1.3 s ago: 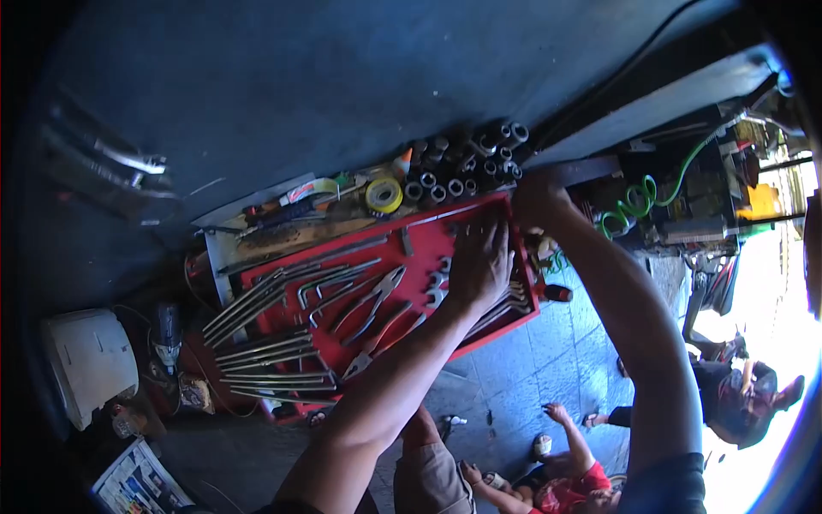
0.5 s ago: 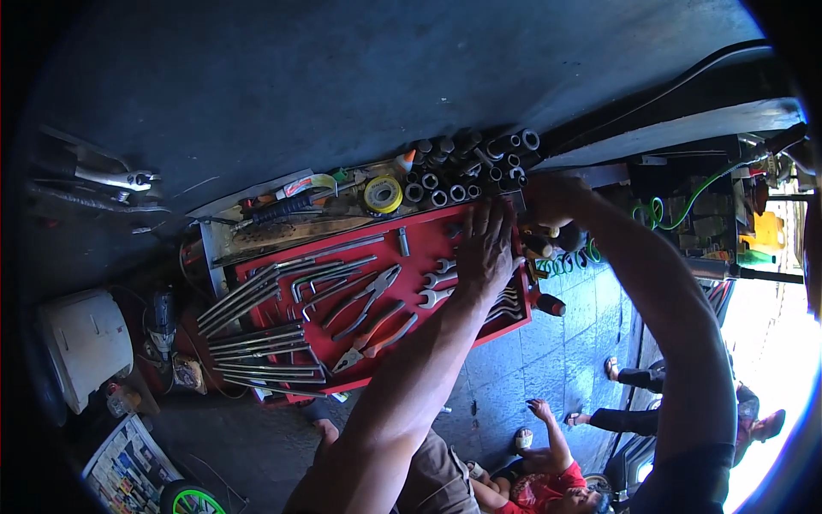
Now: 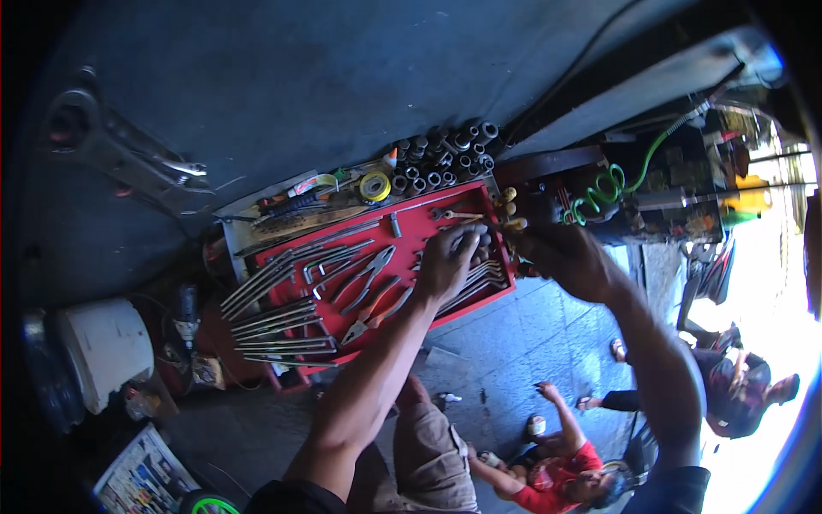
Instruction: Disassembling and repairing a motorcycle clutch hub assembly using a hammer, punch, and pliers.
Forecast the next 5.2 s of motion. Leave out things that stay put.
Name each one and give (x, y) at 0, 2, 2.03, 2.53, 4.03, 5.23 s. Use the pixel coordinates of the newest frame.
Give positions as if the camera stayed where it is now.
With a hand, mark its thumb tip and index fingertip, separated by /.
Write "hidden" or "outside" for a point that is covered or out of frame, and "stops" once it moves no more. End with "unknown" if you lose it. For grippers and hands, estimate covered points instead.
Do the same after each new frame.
punch with amber handle: hidden (406, 393) (404, 393) (393, 393) (382, 393) (384, 398)
left hand: (474, 232)/(485, 228) (388, 383)/(392, 375) (386, 383)/(389, 375) (383, 396)/(389, 385) (382, 402)/(379, 395) (380, 405)/(382, 398)
right hand: (523, 243)/(517, 244) (411, 395)/(414, 388) (409, 395)/(411, 388) (396, 398)/(397, 389) (425, 422)/(428, 417) (411, 420)/(408, 420)

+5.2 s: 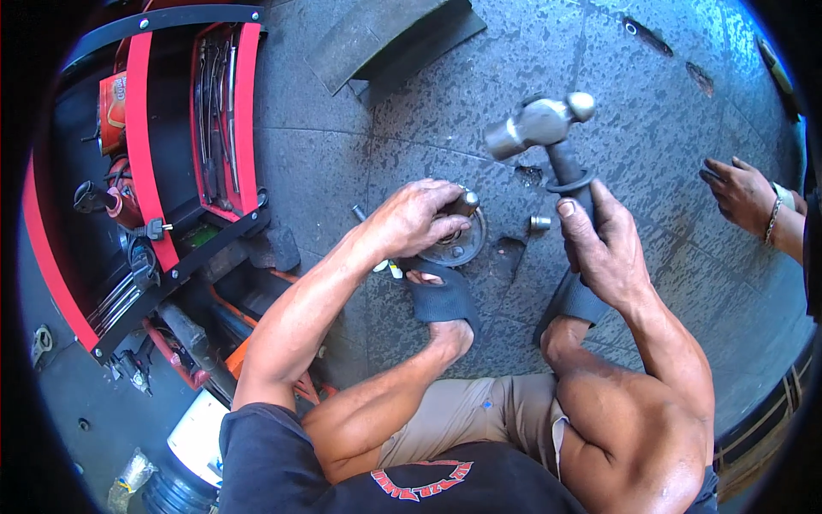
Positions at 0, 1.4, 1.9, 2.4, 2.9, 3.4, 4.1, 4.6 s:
ball-peen hammer with black handle: (561, 157) (567, 175) (519, 211) (573, 183) (592, 175) (579, 186) (543, 191) (528, 190)
punch with amber handle: (462, 203) (445, 197) (447, 211) (411, 184) (400, 194) (441, 208) (443, 212) (443, 198)
left hand: (464, 227)/(460, 205) (450, 221)/(447, 195) (451, 228)/(447, 205) (417, 195)/(398, 180) (419, 204)/(408, 197) (448, 228)/(443, 199) (449, 236)/(444, 207) (449, 220)/(444, 191)
right hand: (552, 212)/(556, 214) (562, 216)/(564, 227) (530, 244)/(546, 243) (571, 214)/(579, 227) (596, 207)/(597, 221) (585, 223)/(589, 235) (550, 236)/(566, 243) (536, 236)/(553, 238)

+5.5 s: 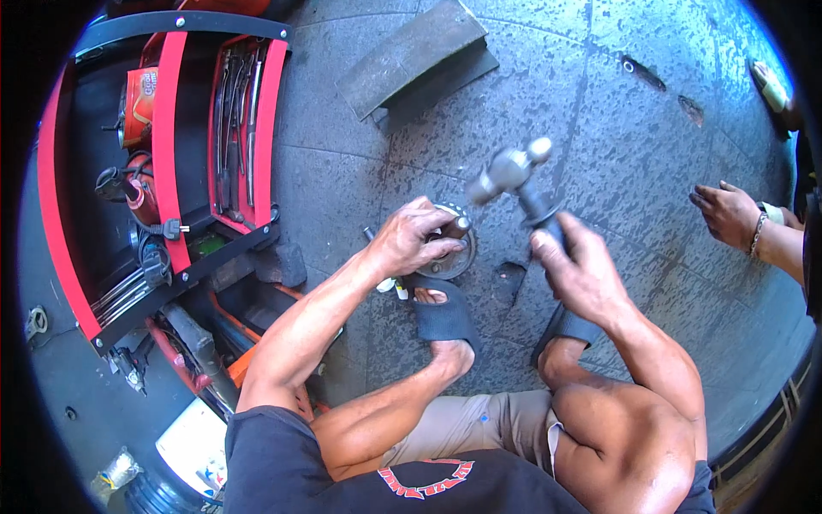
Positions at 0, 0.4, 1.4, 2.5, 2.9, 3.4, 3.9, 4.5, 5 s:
ball-peen hammer with black handle: (530, 199) (539, 201) (537, 186) (525, 202) (528, 176) (543, 192) (483, 195) (490, 161) (599, 177)
punch with amber handle: (453, 227) (455, 220) (432, 217) (397, 208) (406, 222) (422, 227) (424, 233) (432, 232) (360, 218)
left hand: (456, 249)/(452, 225) (454, 244)/(452, 218) (437, 234)/(433, 213) (409, 219)/(396, 214) (417, 232)/(408, 223) (433, 245)/(416, 230) (436, 247)/(422, 230) (439, 251)/(427, 230) (380, 215)/(373, 222)
right hand: (535, 236)/(545, 240) (528, 245)/(539, 251) (537, 221)/(545, 228) (533, 233)/(545, 244) (539, 211)/(548, 223) (556, 224)/(566, 237) (505, 234)/(527, 234) (494, 218)/(516, 221) (599, 195)/(598, 206)

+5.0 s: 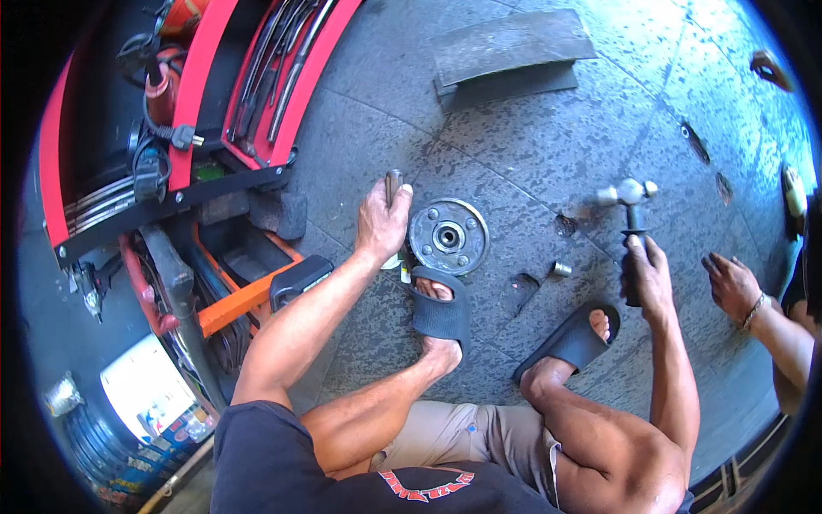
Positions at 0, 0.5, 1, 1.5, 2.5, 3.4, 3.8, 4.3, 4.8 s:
ball-peen hammer with black handle: (635, 221) (645, 229) (645, 229) (645, 229) (645, 229) (645, 229) (644, 227) (645, 225) (600, 211)
punch with amber handle: (392, 188) (472, 213) (502, 234) (506, 252) (511, 232) (471, 233) (462, 246) (466, 247) (476, 258)
round metal clutch hub: (448, 236) (486, 236) (513, 241) (512, 241) (502, 240) (478, 267) stops
left hand: (417, 191)/(402, 196) (476, 223)/(450, 204) (502, 241)/(485, 221) (500, 258)/(488, 235) (491, 229)/(495, 205) (477, 254)/(468, 231) (472, 267)/(464, 242) (472, 269)/(470, 248) (478, 276)/(479, 251)
right hand: (628, 237)/(622, 246) (570, 268)/(577, 249) (525, 270)/(527, 264) (514, 258)/(516, 262) (566, 245)/(571, 230) (586, 254)/(585, 245) (646, 250)/(662, 233) (639, 252)/(651, 244) (604, 259)/(617, 227)

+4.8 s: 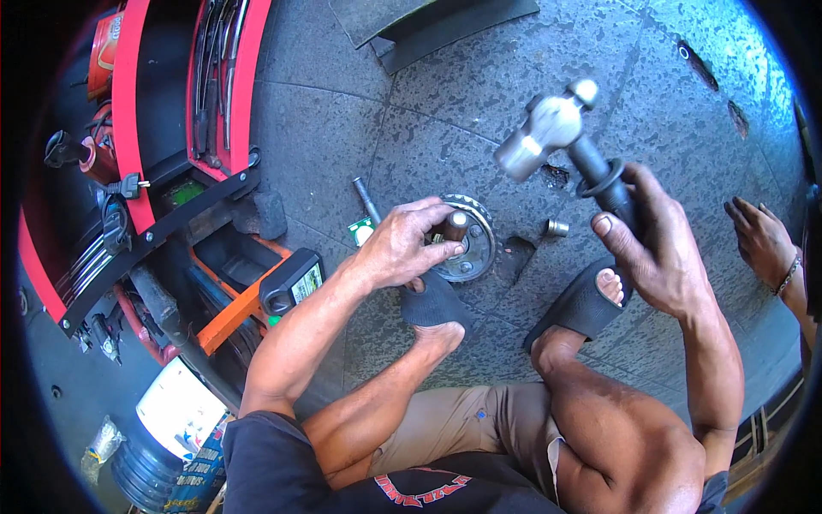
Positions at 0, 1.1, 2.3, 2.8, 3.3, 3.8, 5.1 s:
ball-peen hammer with black handle: (587, 158) (591, 149) (541, 240) (662, 153) (650, 159) (653, 156) (546, 204)
punch with amber handle: (453, 227) (468, 229) (463, 236) (401, 194) (425, 242) (416, 192) (466, 223)
left hand: (459, 248)/(456, 219) (465, 255)/(470, 221) (458, 257)/(464, 227) (411, 208)/(407, 197) (425, 266)/(422, 224) (427, 210)/(423, 195) (466, 248)/(467, 214)
right hand: (600, 220)/(614, 174) (581, 233)/(604, 168) (553, 288)/(562, 265) (664, 199)/(682, 165) (652, 203)/(669, 170) (655, 202)/(670, 171) (563, 254)/(573, 240)

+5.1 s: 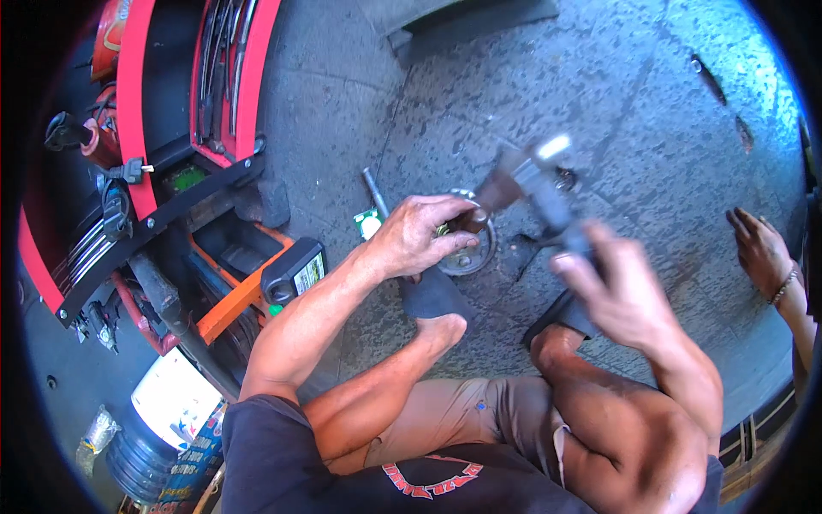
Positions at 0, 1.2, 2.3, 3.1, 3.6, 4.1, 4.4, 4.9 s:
ball-peen hammer with black handle: (550, 206) (598, 190) (566, 165) (586, 198) (539, 225) (647, 154) stops
punch with amber handle: (469, 221) (448, 215) (453, 215) (469, 227) (466, 231) (412, 236) (426, 239) (432, 239)
left hand: (469, 246)/(470, 213) (451, 233)/(452, 211) (460, 236)/(457, 205) (474, 248)/(475, 214) (464, 241)/(464, 217) (420, 246)/(409, 217) (427, 255)/(425, 219) (430, 258)/(431, 219)
right hand: (564, 253)/(573, 241) (597, 227)/(597, 236) (567, 230)/(572, 236) (591, 248)/(598, 258) (550, 269)/(564, 268) (653, 197)/(670, 165) (568, 222)/(579, 180) (536, 244)/(538, 214)

